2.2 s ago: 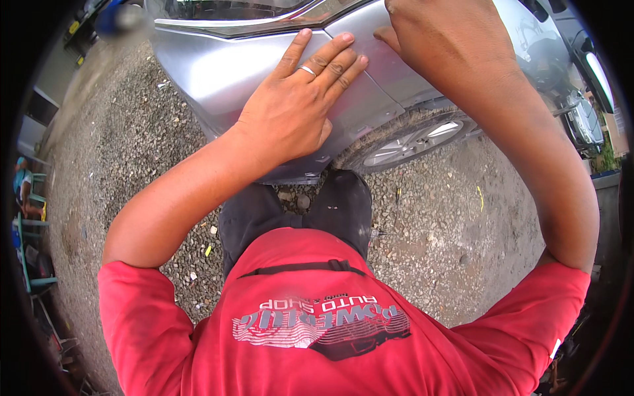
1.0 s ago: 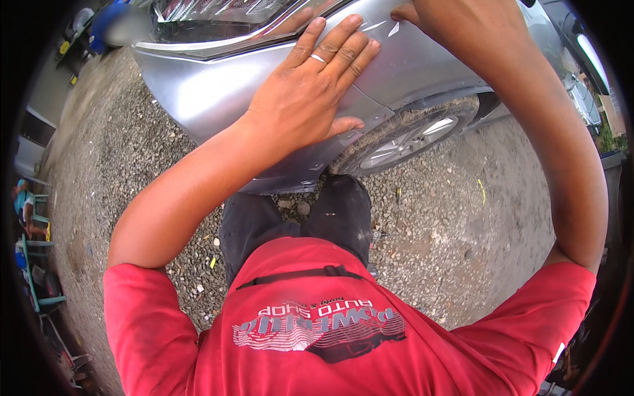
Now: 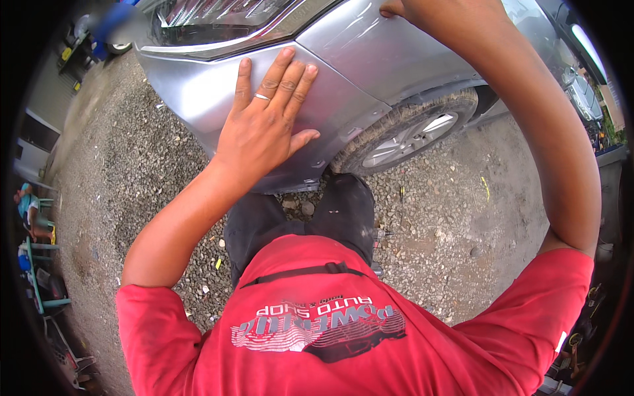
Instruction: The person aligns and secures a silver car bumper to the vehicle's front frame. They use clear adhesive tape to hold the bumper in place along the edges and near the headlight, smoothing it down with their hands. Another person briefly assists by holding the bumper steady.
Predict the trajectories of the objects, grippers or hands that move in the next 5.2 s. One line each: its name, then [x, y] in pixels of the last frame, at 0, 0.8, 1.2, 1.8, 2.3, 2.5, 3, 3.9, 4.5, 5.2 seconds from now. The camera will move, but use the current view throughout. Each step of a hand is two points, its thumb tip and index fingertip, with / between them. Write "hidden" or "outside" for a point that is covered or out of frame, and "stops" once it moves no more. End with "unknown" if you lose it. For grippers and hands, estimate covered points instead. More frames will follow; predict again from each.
roll of clear adhesive tape: hidden hidden hidden hidden hidden [436, 11] outside outside hidden hidden
left hand: [314, 135]/[313, 68] [294, 60]/outside [278, 81]/outside [209, 95]/[174, 51] [281, 86]/outside [289, 84]/outside [294, 76]/outside [306, 69]/[383, 24] unknown
right hand: [403, 9]/outside outside outside outside [419, 17]/outside [413, 21]/outside [411, 19]/outside [412, 3]/outside unknown

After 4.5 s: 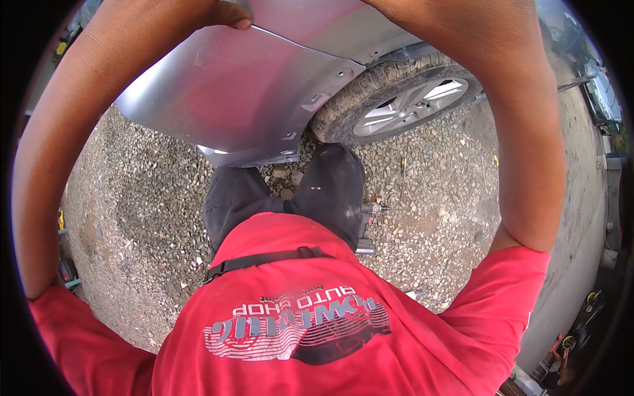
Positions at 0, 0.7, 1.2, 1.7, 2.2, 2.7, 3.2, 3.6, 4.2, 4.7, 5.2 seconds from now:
green utility knife: hidden hidden hidden hidden hidden [215, 171] [215, 171] [215, 171] [219, 166] [222, 177] [164, 168]

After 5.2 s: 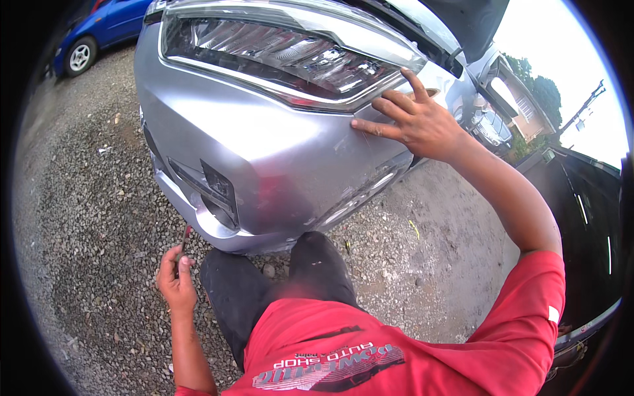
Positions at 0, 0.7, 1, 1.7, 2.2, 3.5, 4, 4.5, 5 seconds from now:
roll of clear adhesive tape: [428, 95] [418, 105] [410, 97] hidden hidden hidden hidden hidden [454, 189]
green utility knife: [185, 243] [387, 155] [395, 126] [394, 146] [388, 127] [404, 120] [370, 132] hidden hidden
left hand: [182, 258]/[177, 246] [365, 153]/[373, 147] [385, 124]/[392, 118] [417, 114]/[423, 105] [433, 90]/[449, 82] [444, 96]/[457, 88] [478, 89]/[486, 89] [456, 80]/[473, 83] [445, 219]/[491, 193]
right hand: [396, 119]/[353, 125] [403, 122]/[443, 85] [402, 113]/[433, 93] [393, 161]/[389, 152] [392, 143]/[384, 136] [396, 133]/[394, 124] [389, 131]/[393, 96] [406, 149]/[412, 126] [446, 158]/[446, 138]

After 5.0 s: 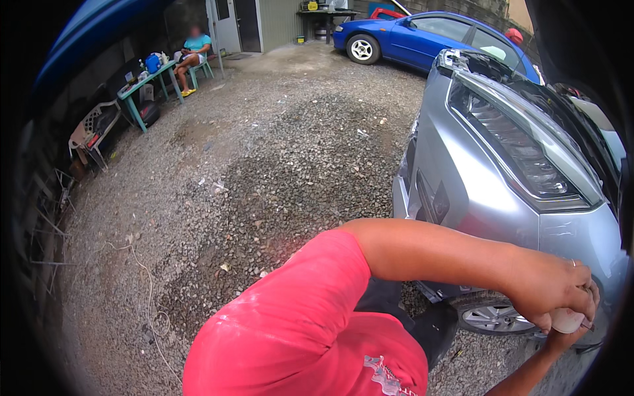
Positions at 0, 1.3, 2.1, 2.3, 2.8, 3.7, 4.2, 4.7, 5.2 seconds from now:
roll of clear adhesive tape: [567, 320] [557, 286] [548, 227] [551, 226] [546, 227] [579, 232] [583, 231] stops
green utility knife: hidden hidden [552, 233] [552, 235] [544, 237] [582, 247] [584, 251] [588, 252] [587, 246]
left hand: [546, 325]/[586, 319] [531, 271]/[532, 264] [480, 230]/[476, 224] [487, 222]/[481, 207] [492, 230]/[499, 208] [482, 268]/[504, 218] [501, 275]/[523, 217] [502, 265]/[529, 218] [505, 264]/[530, 216]
right hand: [579, 299]/[589, 282] [573, 268]/[581, 261] [564, 222]/[562, 209] [567, 223]/[564, 213] [557, 223]/[556, 218] [589, 229]/[586, 215] [591, 226]/[586, 209] [589, 225]/[588, 209] [595, 225]/[592, 206]

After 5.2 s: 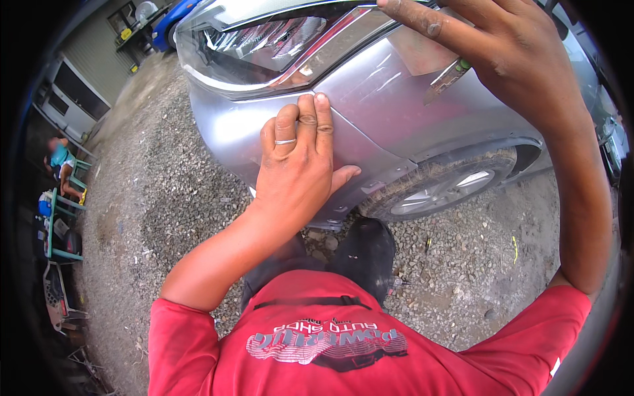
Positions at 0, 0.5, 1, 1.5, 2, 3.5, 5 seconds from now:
roll of clear adhesive tape: [427, 48] [492, 24] [498, 21] [499, 19] [500, 20] hidden [477, 12]
green utility knife: [449, 77] [508, 50] [508, 41] [510, 40] [511, 41] hidden outside
left hand: [347, 171]/[320, 99] [357, 171]/[331, 100] [370, 165]/[347, 90] [383, 160]/[366, 83] [340, 170]/[314, 112] [378, 159]/[354, 94] [416, 108]/[434, 30]
right hand: [444, 28]/[394, 1] [513, 21]/outside [519, 11]/outside [513, 12]/outside [520, 16]/outside unknown

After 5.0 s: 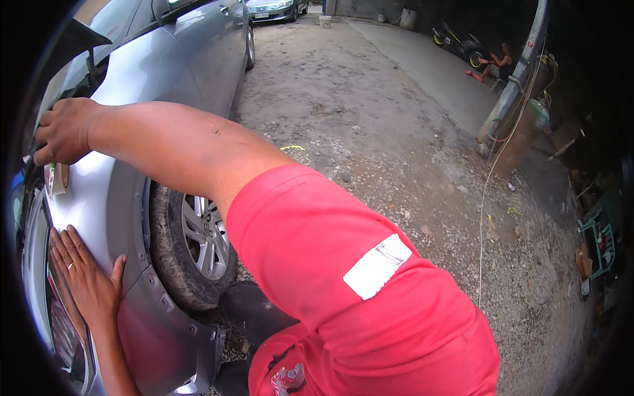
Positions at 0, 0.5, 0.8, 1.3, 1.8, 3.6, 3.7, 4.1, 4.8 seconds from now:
roll of clear adhesive tape: [58, 178] [59, 167] [61, 166] [62, 163] [62, 154] hidden [86, 118] [72, 146] [67, 165]
green utility knife: [51, 179] [60, 158] [61, 156] [62, 153] [61, 148] hidden hidden [71, 127] hidden
left hand: [110, 255]/[62, 226] [126, 271]/[99, 250] [131, 266]/[113, 273] [128, 262]/[111, 269] [109, 239]/[79, 223] [133, 222]/[120, 229] [130, 228]/[117, 237] [132, 259]/[118, 263] [125, 263]/[113, 266]
right hand: [54, 158]/[42, 165] [59, 140]/[39, 147] [58, 140]/[39, 145] [62, 135]/[41, 141] [56, 134]/[43, 131] unknown

